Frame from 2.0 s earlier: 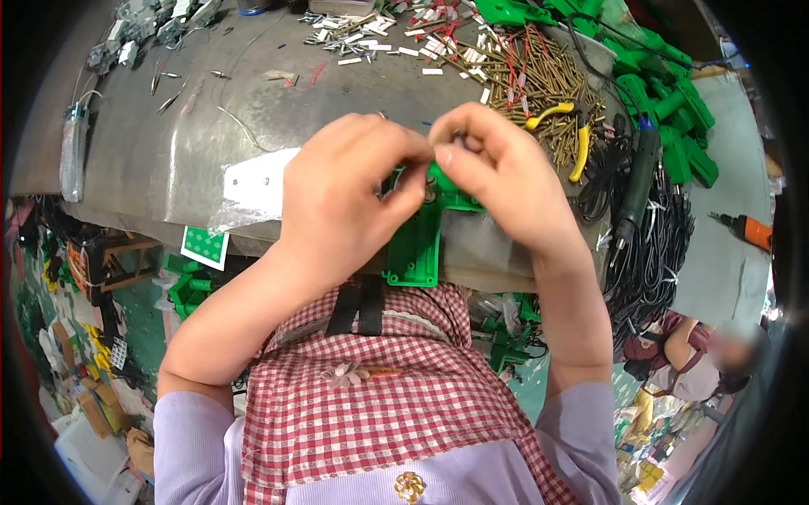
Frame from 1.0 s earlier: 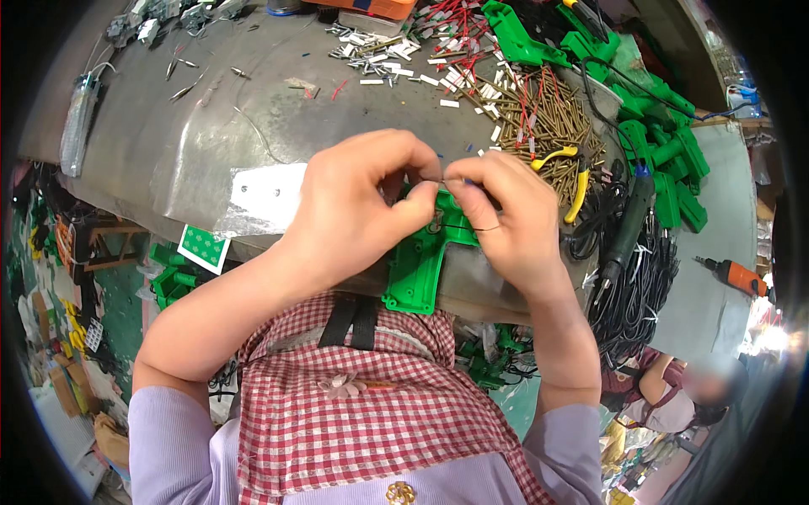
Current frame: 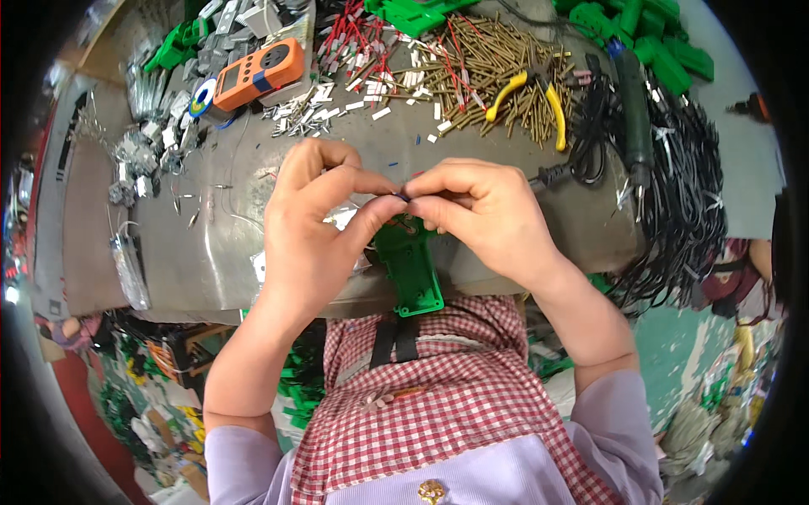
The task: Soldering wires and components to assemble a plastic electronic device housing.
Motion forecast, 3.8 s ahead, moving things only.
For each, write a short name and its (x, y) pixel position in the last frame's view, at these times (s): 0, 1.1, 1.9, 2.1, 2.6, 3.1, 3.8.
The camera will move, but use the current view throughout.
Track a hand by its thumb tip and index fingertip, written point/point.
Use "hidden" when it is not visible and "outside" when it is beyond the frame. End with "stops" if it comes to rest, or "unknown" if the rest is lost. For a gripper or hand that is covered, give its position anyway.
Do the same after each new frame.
blue and black lead wires: (403, 197) (402, 187) (400, 185) (398, 195) (381, 197) (399, 185) (395, 175)
left hand: (388, 212)/(381, 189) (374, 188)/(366, 179) (366, 195)/(356, 194) (364, 196)/(357, 190) (362, 209)/(356, 210) (322, 154)/(318, 148) (350, 145)/(351, 134)
right hand: (418, 204)/(408, 190) (409, 195)/(412, 184) (411, 198)/(419, 188) (400, 212)/(408, 199) (400, 215)/(412, 210) (408, 203)/(419, 192) (404, 197)/(419, 190)

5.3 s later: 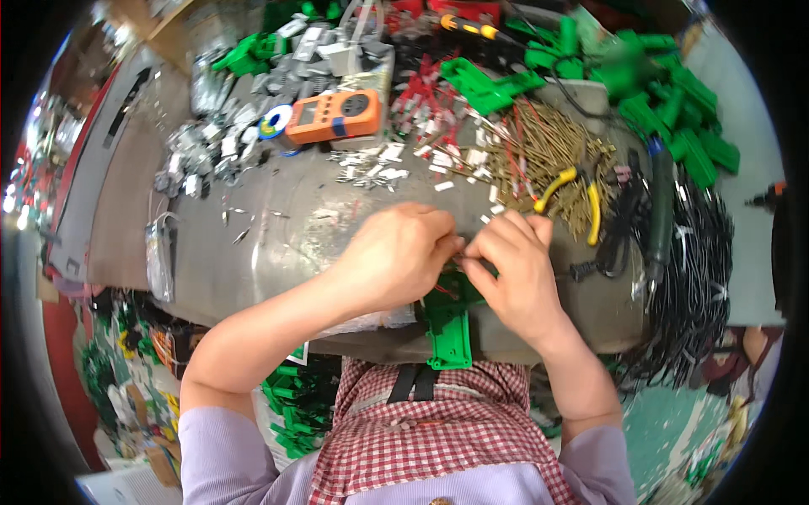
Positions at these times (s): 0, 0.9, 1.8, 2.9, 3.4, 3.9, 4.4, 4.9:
green plastic housing half: (447, 309) (447, 309) (447, 309) (455, 298) (455, 283) (456, 272) (460, 269) (446, 270)
bubble-wrapped metal plate: (373, 319) (373, 319) (373, 319) (374, 303) (376, 295) (381, 289) stops
finned metal heat sink: hidden hidden (458, 364) (454, 361) (458, 341) (462, 321) (468, 321) (450, 323)
blue and black lead wires: (459, 255) (470, 270) stops
thin silver wire: hidden hidden (234, 206) (323, 228) (325, 233) (329, 224) (333, 214) (337, 214)
left hand: (446, 238)/(438, 235) (246, 152)/(253, 130) (225, 211)/(224, 208) (332, 246)/(339, 220) (332, 243)/(338, 215) (344, 248)/(344, 221) (348, 249)/(342, 222) (347, 244)/(348, 217)
right hand: (463, 265)/(479, 261) (508, 248)/(504, 232) (445, 382)/(460, 337) (450, 383)/(449, 342) (458, 360)/(451, 318) (462, 339)/(448, 296) (468, 339)/(454, 298) (458, 350)/(434, 301)

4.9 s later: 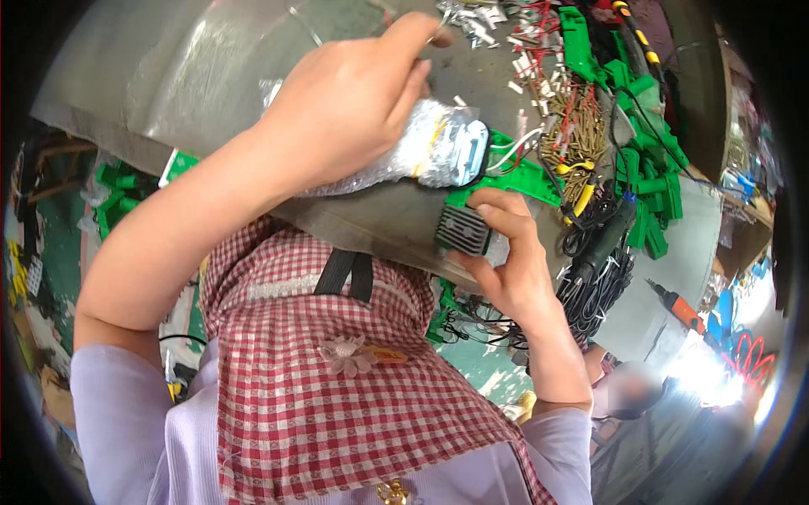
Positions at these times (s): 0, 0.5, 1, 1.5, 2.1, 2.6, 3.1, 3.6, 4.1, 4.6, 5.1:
green plastic housing half: (506, 177) (495, 174) (495, 174) (495, 174) (495, 174) (495, 174) (495, 174) (495, 174) (495, 174) (481, 186) (486, 181)
bubble-wrapped metal plate: (415, 149) (406, 145) (367, 138) (367, 138) (367, 138) (367, 138) (367, 138) (367, 138) (397, 134) (366, 138) (371, 142)
white and metal thermostat switch: hidden hidden hidden hidden hidden hidden hidden hidden (544, 297) (526, 276) hidden
thin silver wire: (441, 23) (434, 9) hidden hidden hidden hidden outside (503, 282) (491, 205) (484, 179) (457, 176)
left hand: (419, 64)/(447, 36) (416, 62)/(429, 39) unknown
right hand: (450, 262)/(482, 203) (399, 295)/(387, 275) unknown

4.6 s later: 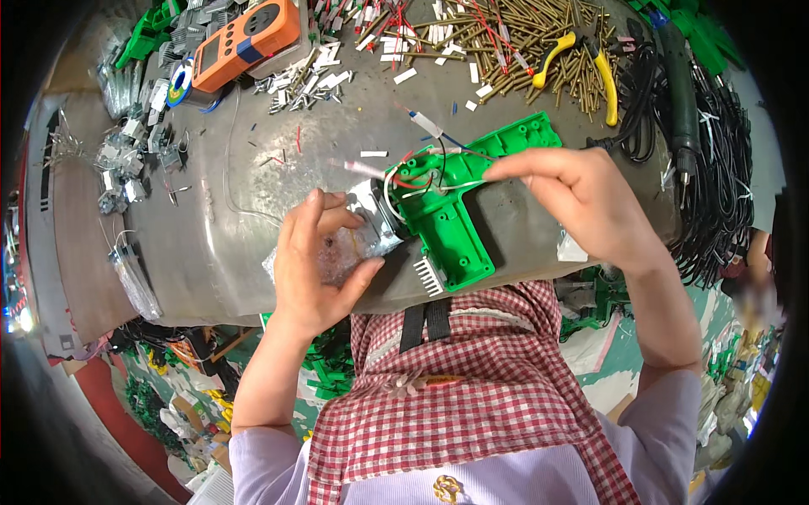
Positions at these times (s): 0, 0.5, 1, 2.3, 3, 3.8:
green plastic housing half: (445, 199) (445, 192) (443, 170) (450, 172) (432, 162) (431, 159)
bubble-wrapped metal plate: (348, 234) (346, 238) (353, 238) (329, 234) stops
white and metal thermostat switch: (573, 245) hidden hidden (540, 271) (510, 292) (475, 230)
thin silver wire: (447, 188) (416, 212) hidden (522, 235) (477, 254) hidden
left hand: (374, 258)/(318, 183) (377, 256)/(306, 176) (380, 256)/(320, 175) (455, 277)/(487, 220) (438, 274)/(447, 233) (435, 269)/(442, 226)
right hand: (533, 181)/(503, 174) (485, 223)/(460, 210) (456, 229)/(438, 201) (548, 276)/(522, 259) (537, 272)/(506, 285) (495, 244)/(485, 194)

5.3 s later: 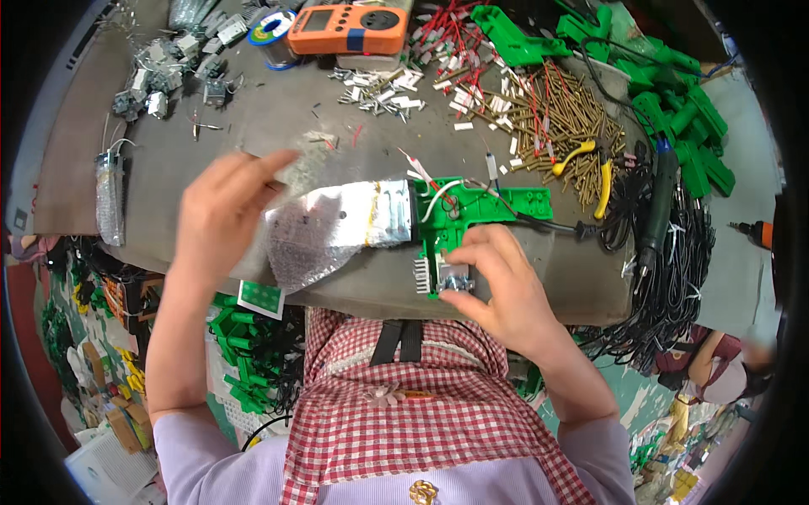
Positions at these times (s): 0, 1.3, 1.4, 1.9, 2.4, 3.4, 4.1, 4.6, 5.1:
black and yellow soldering iron: hidden outside outside (593, 80) (576, 90) (583, 85) (552, 87) (552, 82) (495, 57)
solder wire strand: (281, 181) hidden hidden (446, 141) (457, 140) (453, 149) (444, 176) (420, 156) hidden
right hand: (447, 296)/(455, 256) (521, 23)/(531, 12) outside (662, 52)/(641, 55) (644, 53)/(626, 60) (646, 45)/(628, 54) (607, 21)/(594, 41) (606, 26)/(592, 40) outside/(543, 12)

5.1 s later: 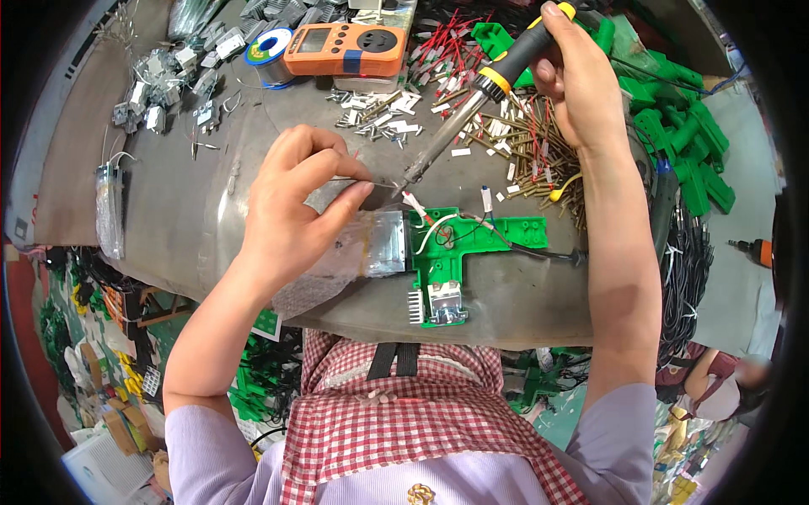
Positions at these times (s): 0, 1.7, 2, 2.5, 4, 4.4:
black and yellow soldering iron: (494, 82) (551, 203) (544, 201) (543, 197) (543, 198) (550, 201)
solder wire strand: hidden (420, 279) (423, 279) (425, 280) (309, 185) (309, 185)
red wire with white sleeve: (415, 205) (415, 205) (415, 205) (415, 205) (435, 240) (436, 238)
right hand: (551, 10)/(546, 34) (622, 153)/(595, 158) (619, 142)/(596, 160) (615, 137)/(591, 150) (617, 140)/(587, 144) (620, 142)/(596, 155)

